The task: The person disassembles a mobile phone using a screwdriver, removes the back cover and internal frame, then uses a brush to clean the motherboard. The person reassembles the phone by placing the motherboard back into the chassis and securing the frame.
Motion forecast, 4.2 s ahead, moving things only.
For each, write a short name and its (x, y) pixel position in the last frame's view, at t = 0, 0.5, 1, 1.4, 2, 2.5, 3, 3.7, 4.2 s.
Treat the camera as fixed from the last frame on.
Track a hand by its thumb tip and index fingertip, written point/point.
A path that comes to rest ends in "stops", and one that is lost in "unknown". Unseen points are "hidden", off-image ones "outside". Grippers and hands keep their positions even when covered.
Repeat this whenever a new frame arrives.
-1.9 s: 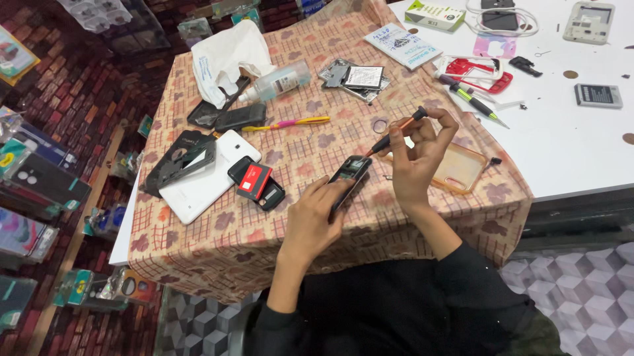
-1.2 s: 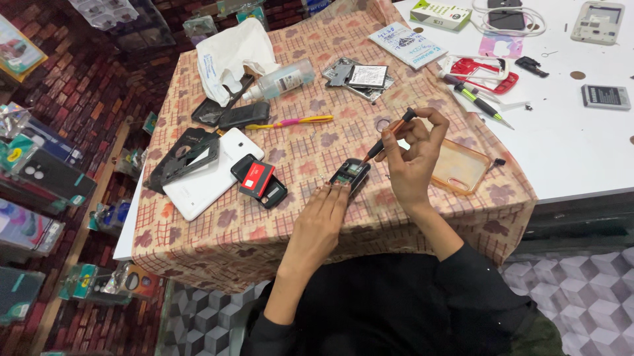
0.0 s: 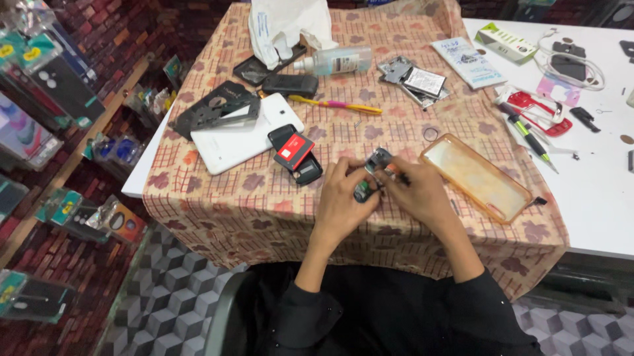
small black mobile phone: (371, 175) (371, 162) (371, 159) (374, 160) (381, 158) (385, 160) (388, 157) (387, 153) (382, 152)
black and orange screwdriver: (396, 175) (390, 175) (390, 183) (391, 184) (395, 174) (397, 170) (396, 168) (392, 169) (379, 176)
left hand: (374, 195)/(368, 184) (374, 197)/(368, 157) (377, 194)/(363, 151) (376, 198)/(368, 148) (378, 199)/(370, 146) (370, 192)/(376, 155) (368, 197)/(349, 134) (366, 192)/(350, 134) (359, 184)/(351, 130)
right hand: (380, 174)/(386, 170) (371, 185)/(380, 168) (371, 188)/(378, 176) (375, 194)/(377, 178) (377, 199)/(380, 173) (379, 191)/(379, 162) (372, 189)/(388, 175) (373, 189)/(385, 175) (367, 192)/(380, 170)

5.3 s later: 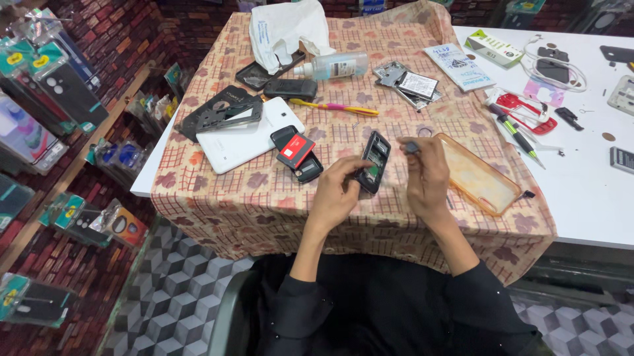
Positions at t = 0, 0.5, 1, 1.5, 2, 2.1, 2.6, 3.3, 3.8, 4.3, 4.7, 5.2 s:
black and orange screwdriver: (415, 154) (411, 166) (411, 166) (407, 163) (405, 161) (404, 161) (404, 157) (406, 161) (409, 162) (407, 161) (404, 163) (410, 160)
left hand: (354, 179)/(371, 160) (376, 194)/(381, 179) (377, 192)/(379, 180) (378, 192)/(379, 180) stops
right hand: (411, 152)/(404, 139) (421, 160)/(438, 151) (421, 159)/(438, 151) (397, 168)/(427, 147) (398, 169)/(423, 139) (395, 169)/(417, 138) (405, 164)/(424, 134) (397, 168)/(427, 138) (399, 167)/(427, 139) (403, 164)/(426, 136) (398, 169)/(420, 142) (400, 167)/(431, 136)

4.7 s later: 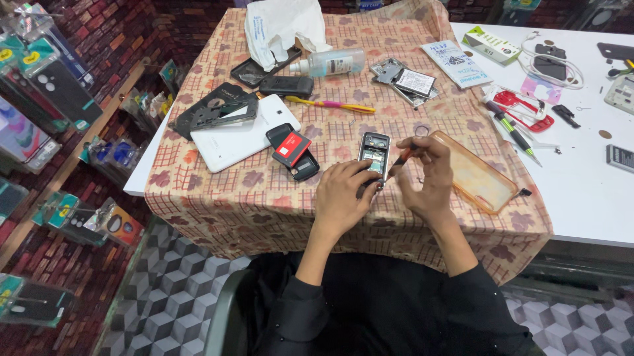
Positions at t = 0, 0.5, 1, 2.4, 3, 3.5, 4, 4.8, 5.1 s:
small black mobile phone: (373, 160) (373, 161) (374, 161) (372, 149) (364, 157) (374, 150) (367, 153) (369, 169) (357, 154)
black and orange screwdriver: (401, 161) (407, 158) (407, 159) (392, 164) (395, 163) (406, 161) (400, 163) (384, 162) (388, 162)
left hand: (377, 185)/(376, 178) (376, 186)/(375, 178) (376, 185)/(374, 177) (364, 178)/(365, 165) (366, 177)/(368, 172) (374, 188)/(371, 185) (360, 165)/(358, 162) (385, 129)/(379, 123) (353, 160)/(353, 155)
right hand: (395, 167)/(416, 140) (397, 165)/(428, 134) (400, 166)/(428, 135) (378, 183)/(376, 145) (389, 184)/(379, 151) (386, 170)/(390, 145) (381, 169)/(387, 151) (371, 168)/(375, 159) (373, 167)/(375, 156)

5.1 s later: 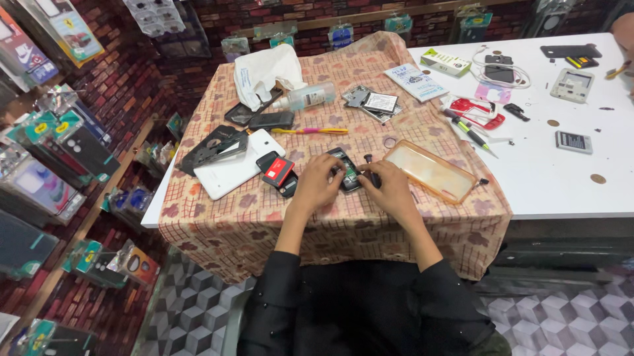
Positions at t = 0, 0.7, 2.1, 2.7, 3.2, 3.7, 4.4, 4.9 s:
black and orange screwdriver: (372, 172) (385, 163) (385, 165) (386, 165) (387, 163) (388, 166) (392, 164) (395, 165)
left hand: (342, 175)/(341, 170) (357, 191)/(360, 185) (371, 187)/(367, 183) stops
right hand: (360, 179)/(360, 168) (377, 168)/(399, 146) (383, 167)/(391, 146) (378, 171)/(393, 145) (387, 165)/(397, 142) (387, 166)/(398, 144) (395, 162)/(407, 143) (391, 164)/(411, 145)

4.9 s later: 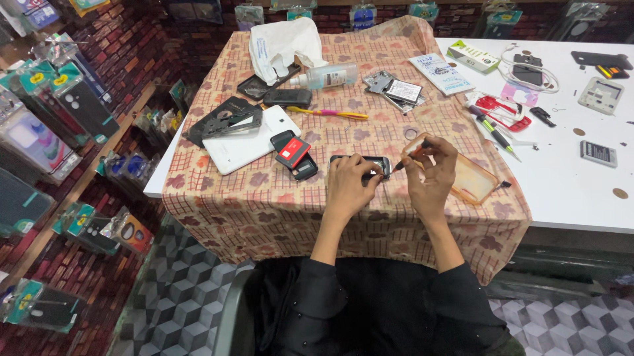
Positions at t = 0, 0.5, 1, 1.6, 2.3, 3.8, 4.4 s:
black and orange screwdriver: (409, 159) (412, 158) (414, 158) (455, 157) (440, 154) (386, 165) (391, 164)
left hand: (379, 178)/(378, 175) (380, 181)/(380, 170) (382, 184)/(377, 178) (413, 159)/(418, 143) (369, 160)/(361, 154) (369, 171)/(369, 168) (374, 177)/(375, 171)
right hand: (405, 158)/(429, 140) (407, 158)/(434, 141) (412, 158)/(441, 142) (458, 156)/(498, 157) (440, 150)/(479, 142) (377, 173)/(394, 149) (389, 172)/(403, 144)

